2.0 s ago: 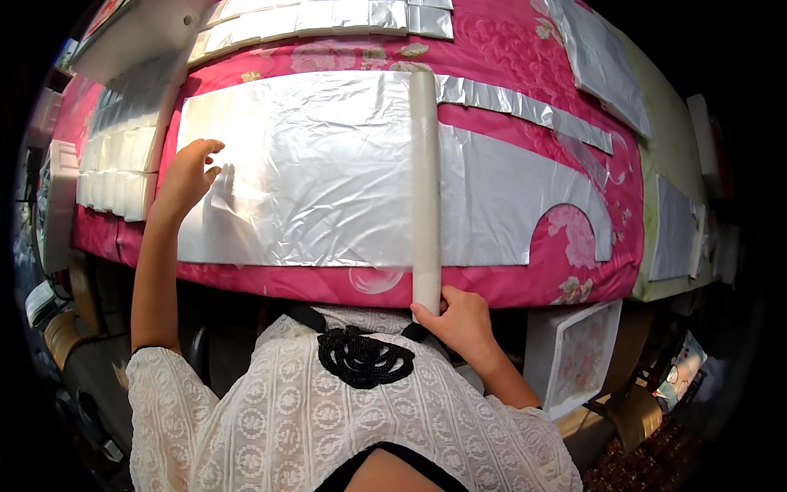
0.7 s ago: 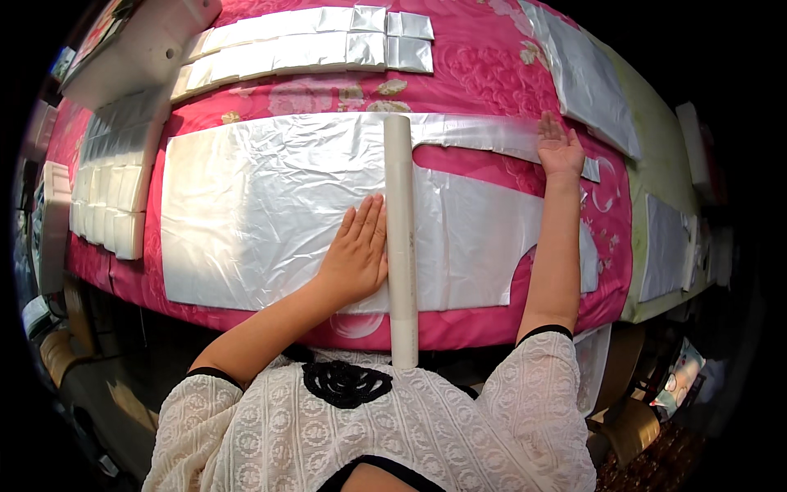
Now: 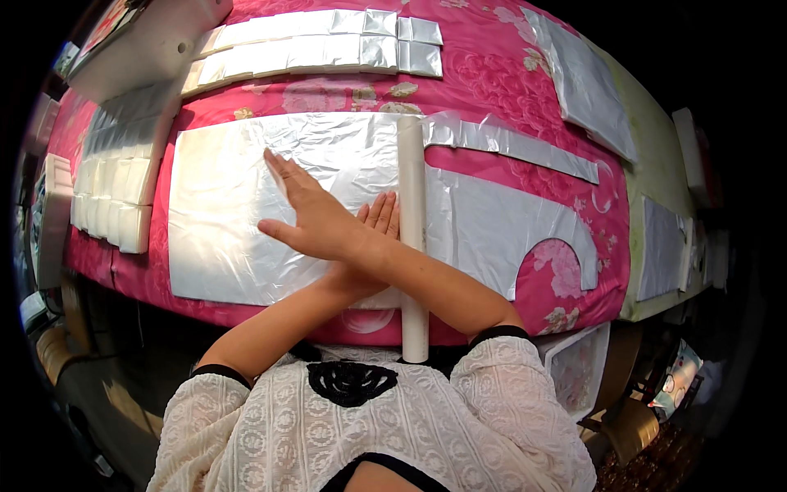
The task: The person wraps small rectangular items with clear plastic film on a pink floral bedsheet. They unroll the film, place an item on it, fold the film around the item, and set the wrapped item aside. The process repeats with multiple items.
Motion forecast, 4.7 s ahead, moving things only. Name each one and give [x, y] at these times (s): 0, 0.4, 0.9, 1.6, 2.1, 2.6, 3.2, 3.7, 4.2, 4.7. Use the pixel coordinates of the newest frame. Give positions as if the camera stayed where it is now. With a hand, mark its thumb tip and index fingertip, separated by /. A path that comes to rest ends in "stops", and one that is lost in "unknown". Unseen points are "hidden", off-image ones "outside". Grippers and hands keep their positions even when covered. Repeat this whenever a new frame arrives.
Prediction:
white plastic tube: [413, 234] [413, 234] [414, 235] [420, 235] [273, 235] [213, 243] [205, 240] [266, 233] [303, 252] [305, 278]
clear plastic bag: [314, 172] [290, 209] [290, 209] [289, 205] [267, 224] [226, 222] [215, 215] [272, 206] [314, 229] [317, 254]
left hand: [395, 246]/[395, 202] [403, 250]/[402, 205] [375, 224]/[383, 182] [353, 153]/[354, 125] [172, 235]/[189, 215] [218, 327]/[191, 303] [199, 339]/[241, 303] [259, 342]/[302, 312] [272, 321]/[292, 326] [269, 351]/[296, 352]
right hand: [267, 227]/[274, 151] [211, 331]/[175, 267] [409, 289]/[403, 250] [419, 293]/[410, 258] [243, 373]/[214, 351] [202, 256]/[185, 236] [161, 185]/[181, 162] [236, 201]/[245, 176] [317, 166]/[329, 157] [350, 178]/[356, 184]

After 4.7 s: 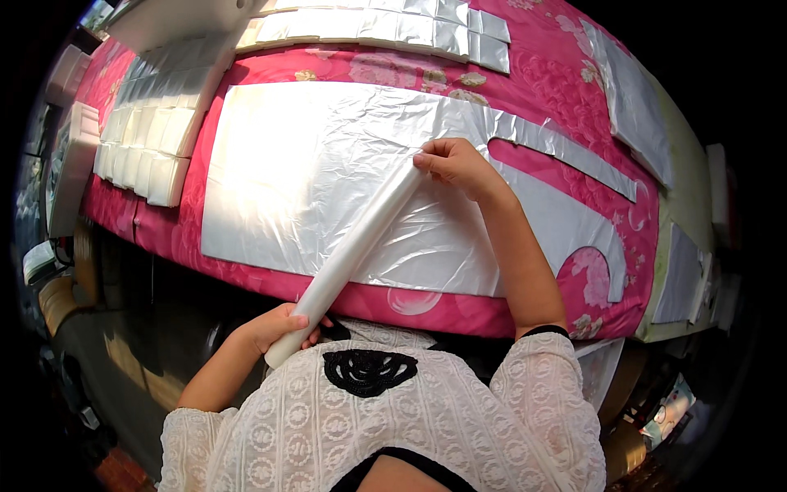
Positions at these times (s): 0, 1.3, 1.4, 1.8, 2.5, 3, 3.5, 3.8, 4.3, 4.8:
white plastic tube: [353, 250] [405, 219] [404, 221] [403, 218] [427, 124] stops
clear plastic bag: [369, 228] [417, 176] [416, 181] [406, 183] [395, 215] [396, 230] [399, 184] [408, 182] [404, 189] [401, 231]
left hand: [306, 321]/[329, 325] [378, 310]/[399, 253] [379, 316]/[397, 258] [399, 328]/[407, 274] [368, 313]/[378, 292] [370, 285]/[390, 239] [384, 213]/[379, 170] [402, 252]/[400, 198] [381, 226]/[390, 211] [375, 276]/[392, 243]
right hand: [415, 157]/[418, 164] [449, 112]/[451, 115] [454, 108]/[456, 105] [417, 230]/[405, 198] [427, 249]/[399, 226] [411, 248]/[398, 229] [416, 208]/[416, 213] [417, 208]/[422, 207] [429, 206]/[416, 177] [418, 252]/[410, 241]

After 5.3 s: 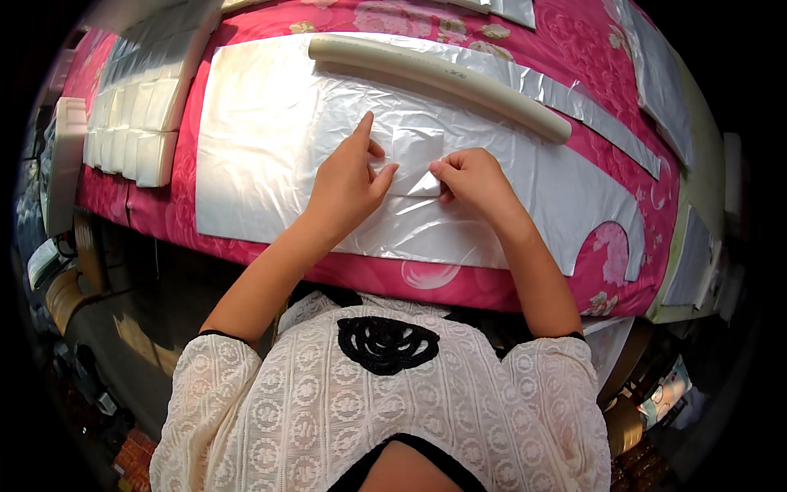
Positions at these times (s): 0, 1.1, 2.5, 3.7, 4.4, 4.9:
white plastic tube: [445, 77] [445, 77] [445, 77] [435, 170] [497, 190] [485, 182]
clear plastic bag: [416, 162] hidden outside outside stops
clear plastic bag: hidden hidden [402, 150] [402, 150] [473, 172] [372, 165]
left hand: [391, 170]/[377, 118] [317, 285]/[326, 285] [318, 248]/[314, 218] [442, 243]/[451, 175] [492, 261]/[511, 208] [291, 152]/[292, 155]
right hand: [435, 166]/[435, 183] [315, 259]/[309, 212] [526, 10]/[522, 7] [488, 238]/[502, 197] [590, 225]/[599, 231] [443, 296]/[479, 285]

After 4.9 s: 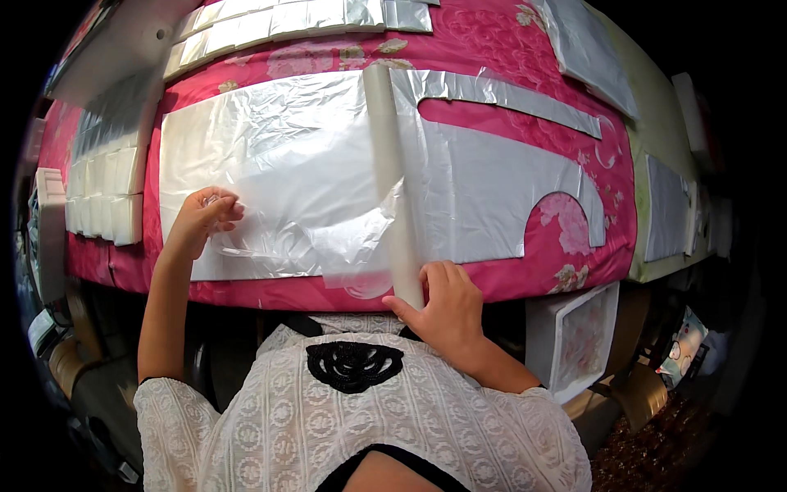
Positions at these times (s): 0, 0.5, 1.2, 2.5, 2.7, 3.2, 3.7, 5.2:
white plastic tube: [393, 184] [404, 185] [408, 190] [408, 190] [408, 190] [408, 190] [408, 190] [241, 215]
clear plastic bag: [314, 197] [310, 178] [320, 169] [312, 118] [288, 148] [306, 173] [298, 171] [230, 206]
left hand: [235, 197]/[237, 199] [245, 189]/[255, 160] [389, 216]/[384, 168] [319, 177]/[279, 132] [292, 176]/[266, 137] [268, 200]/[251, 143] [260, 204]/[253, 149] [160, 306]/[152, 271]
right hand: [387, 302]/[422, 284] [403, 304]/[427, 301] [414, 133]/[408, 149] [268, 240]/[258, 123] [288, 236]/[272, 120] [412, 94]/[433, 40] [528, 51]/[527, 52] [263, 224]/[233, 197]

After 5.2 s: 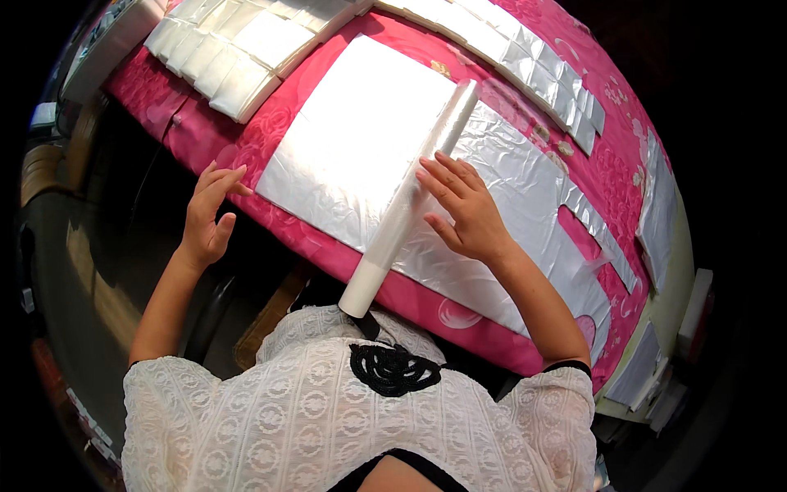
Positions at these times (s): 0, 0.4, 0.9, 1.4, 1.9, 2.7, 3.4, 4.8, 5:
white plastic tube: [412, 197] [326, 156] [378, 169] [464, 190] [456, 163] [445, 174] [389, 243] [452, 241] [451, 243]
clear plastic bag: [400, 178] [338, 137] [393, 141] [483, 172] [486, 162] [460, 155] [418, 229] [481, 212] [483, 212]
left hand: [241, 215]/[245, 168] [298, 256]/[271, 201] [317, 285]/[367, 260] [415, 306]/[413, 280] [421, 286]/[416, 256] [414, 237]/[427, 236] [345, 304]/[342, 294] [418, 305]/[455, 270] [413, 322]/[446, 276]
right hand: [419, 217]/[412, 175] [292, 138]/[292, 102] [396, 103]/[391, 83] [467, 233]/[428, 172] [462, 252]/[463, 219] [425, 272]/[431, 237] [501, 178]/[495, 173] [531, 158]/[529, 159] [538, 156]/[539, 154]

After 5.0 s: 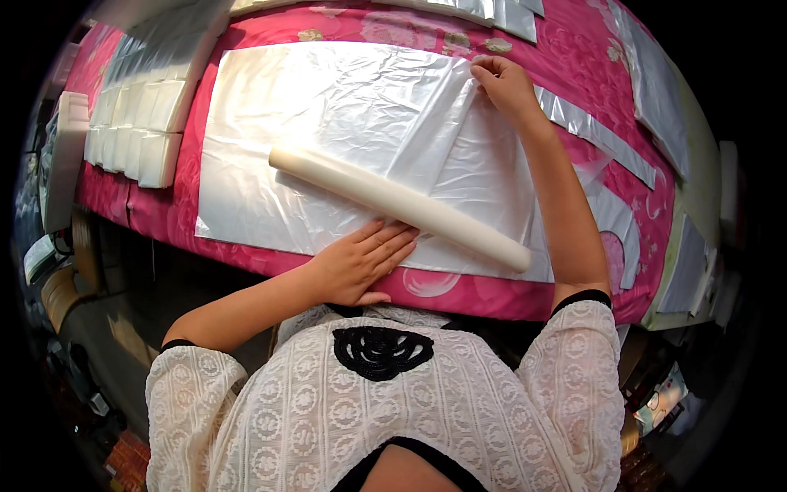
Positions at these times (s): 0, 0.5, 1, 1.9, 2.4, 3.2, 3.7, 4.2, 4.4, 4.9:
white plastic tube: [403, 204] [420, 173] [422, 193] [419, 83] stops
clear plastic bag: [424, 157] [418, 150] [415, 159] [406, 203] [406, 205] [416, 148] [416, 168] [403, 176] [404, 169] [415, 170]
left hand: [390, 300]/[410, 242] [403, 303]/[416, 252] [393, 296]/[410, 241] [381, 296]/[388, 270] [374, 221]/[398, 194] [411, 225]/[412, 173] [396, 223]/[402, 206] [381, 202]/[378, 158] [382, 177]/[364, 133] [432, 219]/[412, 142]
right hand: [471, 68]/[474, 65] [451, 196]/[441, 158] [463, 203]/[445, 169] [432, 222]/[405, 202] [427, 212]/[416, 197] [425, 181]/[428, 146] [438, 184]/[424, 171] [425, 192]/[424, 191] [423, 174]/[428, 186] [422, 179]/[431, 191]

